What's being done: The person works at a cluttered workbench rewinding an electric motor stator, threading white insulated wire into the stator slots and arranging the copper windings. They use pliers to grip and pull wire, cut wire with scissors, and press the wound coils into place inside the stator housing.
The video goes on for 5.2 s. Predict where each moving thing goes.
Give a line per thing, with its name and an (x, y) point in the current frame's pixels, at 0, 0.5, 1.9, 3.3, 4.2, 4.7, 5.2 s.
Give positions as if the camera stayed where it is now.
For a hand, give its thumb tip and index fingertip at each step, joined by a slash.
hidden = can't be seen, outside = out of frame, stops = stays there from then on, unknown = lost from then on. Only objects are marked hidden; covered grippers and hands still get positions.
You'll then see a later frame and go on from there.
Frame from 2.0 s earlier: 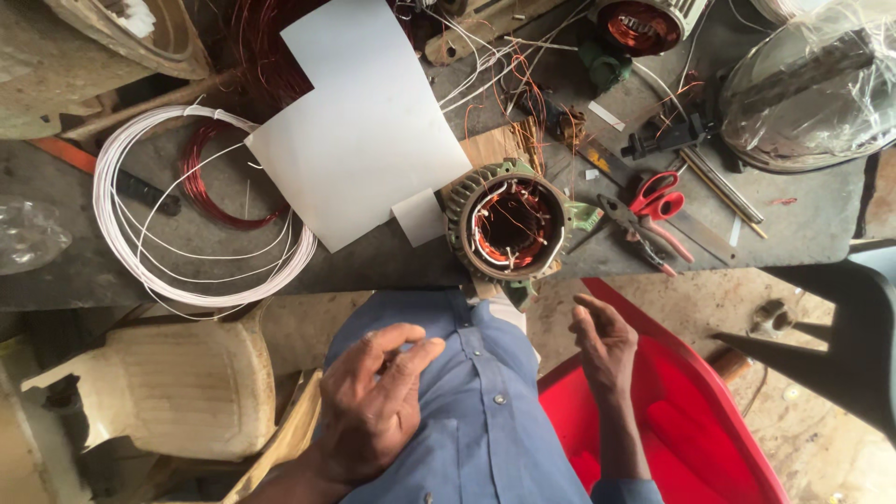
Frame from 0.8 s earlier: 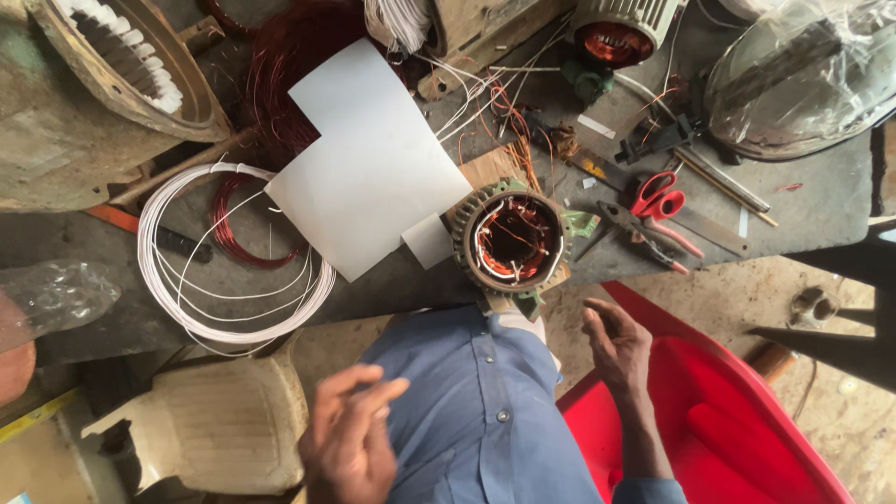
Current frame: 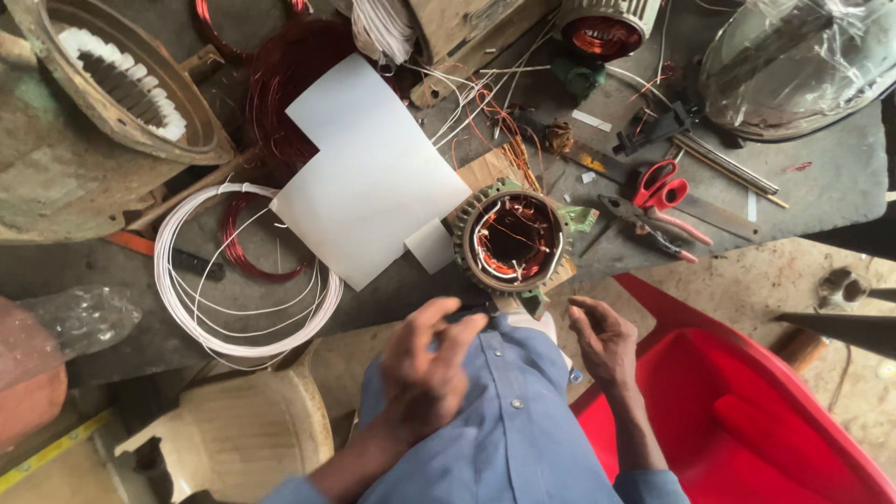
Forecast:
left hand: (446, 353)/(474, 315) (376, 386)/(387, 370) (526, 279)/(531, 273) (516, 283)/(525, 275) (497, 237)/(455, 189) (492, 211)/(460, 164) (532, 224)/(489, 164)
right hand: (573, 311)/(574, 300) (547, 274)/(562, 250) (558, 240)/(568, 227) (572, 256)/(582, 239) (540, 219)/(549, 192) (516, 238)/(536, 216) (512, 267)/(525, 223)

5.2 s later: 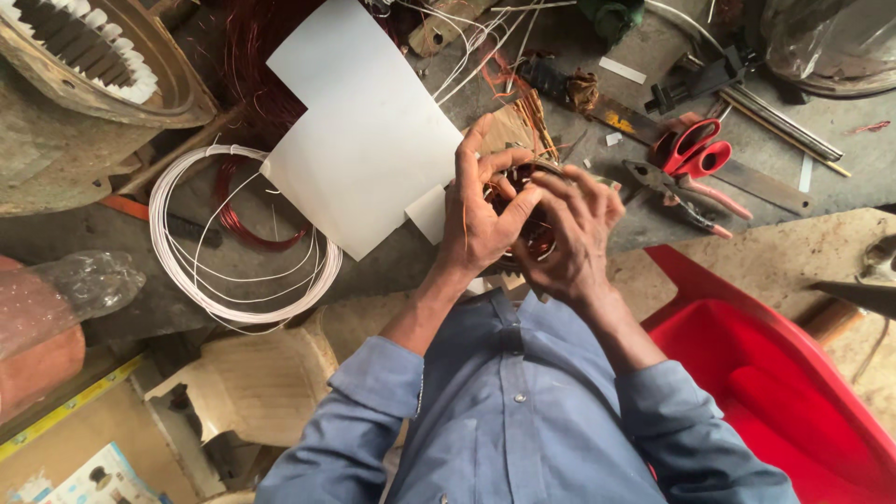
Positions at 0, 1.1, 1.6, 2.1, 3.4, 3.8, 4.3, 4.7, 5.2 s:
bunch of copper lead wires: (500, 70) (495, 79) (547, 306) (604, 311) (510, 290) (536, 271) (525, 272) stops
left hand: (535, 191)/(488, 119) (537, 123)/(484, 69) (581, 266)/(592, 246) (542, 371)/(568, 364) (533, 273)/(529, 261) (537, 307)/(548, 292) (440, 318)/(420, 277) (398, 363)/(389, 344) (384, 339)/(377, 324)
right hand: (513, 236)/(529, 188) (511, 242)/(519, 215) (524, 257)/(548, 200) (582, 264)/(568, 265) (537, 237)/(549, 230) (714, 76)/(692, 118) (719, 185)/(726, 173) (692, 173)/(689, 157) (682, 158)/(678, 129)

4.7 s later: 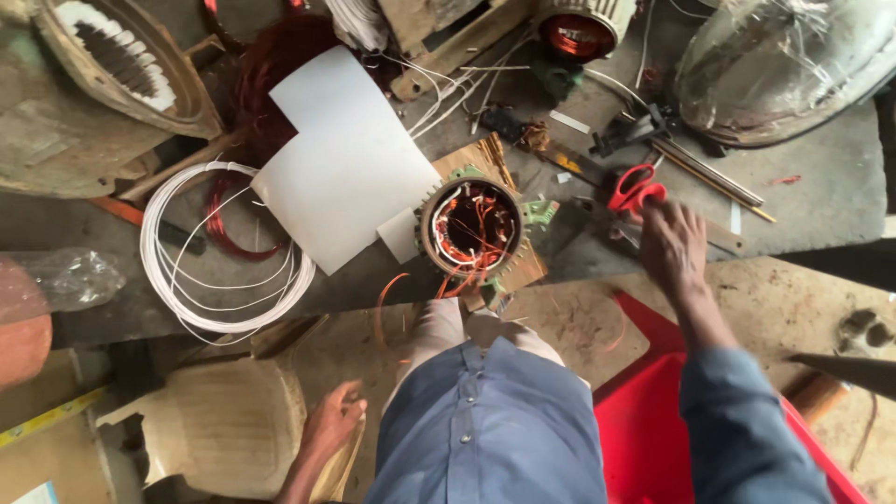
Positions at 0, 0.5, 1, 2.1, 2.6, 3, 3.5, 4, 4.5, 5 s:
red-handled scissors: (631, 189) (621, 194) (687, 179) (567, 176) (599, 162) (595, 160) (601, 159) (607, 158) (629, 272) (608, 283)
thin white insulating sleeve: hidden hidden hidden (558, 139) (565, 123) (561, 122) (558, 130) (563, 100) (561, 70) (599, 108)
left hand: (362, 404)/(356, 384) (350, 375)/(346, 360) (475, 138)/(479, 123) (501, 157)/(498, 167) (488, 154)/(494, 153) (492, 146)/(487, 161) (491, 125)/(488, 112) (540, 110)/(540, 111) (547, 109)/(553, 99) (604, 100)/(602, 105)
right hand: (643, 225)/(639, 211) (633, 212)/(627, 187) (731, 182)/(719, 170) (572, 209)/(561, 198) (600, 192)/(591, 179) (592, 192)/(584, 175) (594, 192)/(591, 173) (588, 190)/(592, 171) (612, 289)/(611, 280) (589, 304)/(589, 289)

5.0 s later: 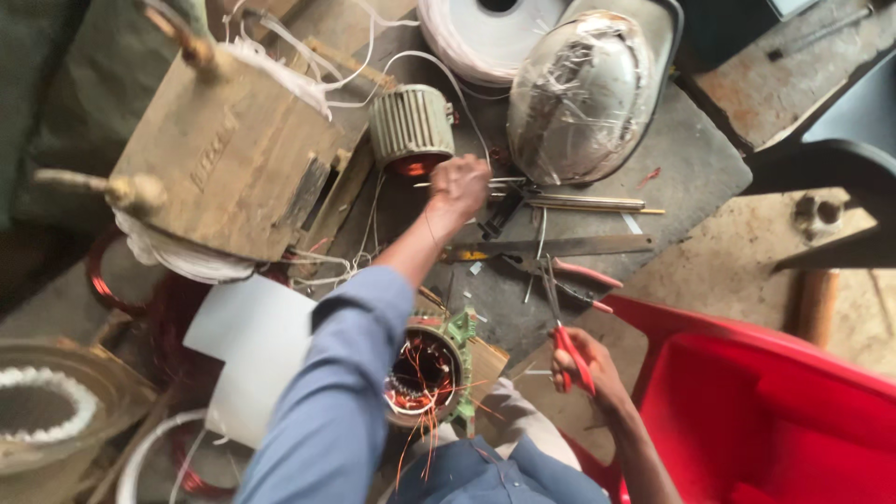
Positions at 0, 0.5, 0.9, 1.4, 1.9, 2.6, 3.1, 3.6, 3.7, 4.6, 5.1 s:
red-handled scissors: (560, 330) (558, 324) (536, 278) (540, 305) stops
thin white insulating sleeve: (473, 182) (468, 180) (463, 213) (453, 289) (655, 281) (571, 172) (569, 189) (571, 194) (574, 196) (568, 207) (595, 201)
bunch of copper lead wires: (431, 420) (431, 420) (431, 420) (431, 420) (420, 403) (465, 296) (467, 298) (476, 293) (478, 293) (489, 294) (481, 284)
left hand: (473, 175)/(475, 179) (471, 182)/(474, 165) (397, 187)/(409, 180) (440, 292)/(441, 246) (441, 309)/(439, 301) (483, 283)/(474, 270) (477, 282)/(468, 268) (482, 285)/(471, 274) (485, 285)/(473, 274) (488, 289)/(485, 283) (483, 278)/(471, 280)
right hand: (557, 354)/(552, 337) (547, 353)/(564, 319) (537, 299)/(546, 279) (452, 321)/(443, 315) (595, 319)/(582, 308) (504, 244)/(489, 233) (501, 246)/(481, 234) (505, 245)/(489, 231) (507, 245)/(491, 230) (496, 260)/(495, 264) (506, 258)/(507, 258)

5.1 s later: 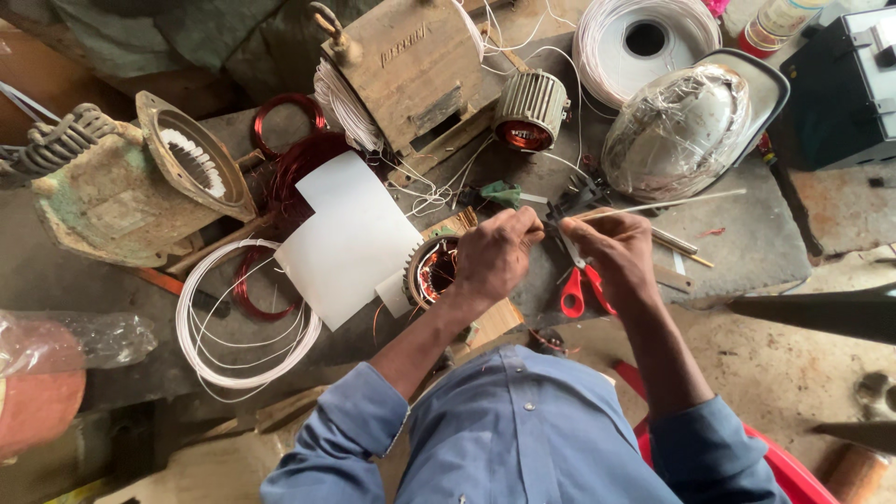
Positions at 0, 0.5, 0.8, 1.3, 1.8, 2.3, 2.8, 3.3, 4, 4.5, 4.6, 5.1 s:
thin white insulating sleeve: (658, 206) (618, 188) (609, 188) (604, 180) (601, 198) (615, 207) (610, 227) (607, 236) (590, 220) (573, 212) (574, 208) (577, 218)
bunch of copper lead wires: (540, 227) (528, 232) (515, 244) (512, 264) (520, 250) (531, 238) (523, 242) (523, 242) (518, 243) (508, 255) (509, 253) (502, 257)
left hand: (542, 230)/(532, 227) (528, 236)/(522, 233) (519, 248)/(515, 245) (509, 269)/(513, 260) (523, 260)/(522, 249) (532, 247)/(531, 241) (524, 246)/(524, 243) (521, 246)/(519, 244) (520, 250)/(517, 245) (514, 259)/(509, 256) (515, 259)/(511, 257) (508, 263)/(504, 260)
right hand: (567, 224)/(567, 228) (552, 223)/(551, 228) (540, 228)/(542, 234) (544, 227)/(545, 230) (539, 237)/(539, 239) (549, 231)/(549, 235) (541, 237)/(542, 243) (537, 238)/(542, 243) (536, 241)/(537, 238) (524, 249)/(529, 253) (526, 247)/(532, 256) (520, 250)/(524, 259)

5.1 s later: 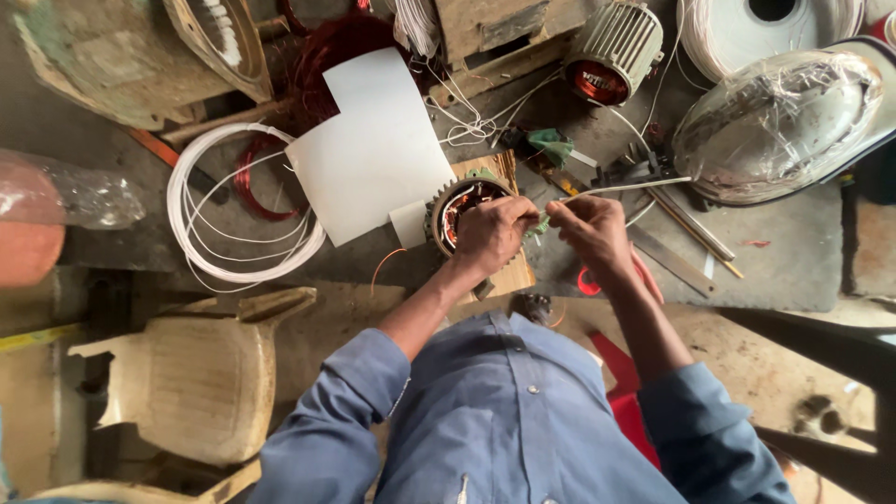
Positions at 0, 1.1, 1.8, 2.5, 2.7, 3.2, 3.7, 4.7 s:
thin white insulating sleeve: (626, 188) (620, 182) (623, 176) (620, 158) (610, 153) (611, 159) (614, 164) (625, 181)
right hand: (552, 206)/(553, 216) (542, 204)/(549, 215) (546, 201)/(556, 212) (576, 188)/(572, 191) (572, 185)/(576, 196) (571, 187)/(564, 188) (550, 193)/(556, 206) (566, 197)/(556, 200)

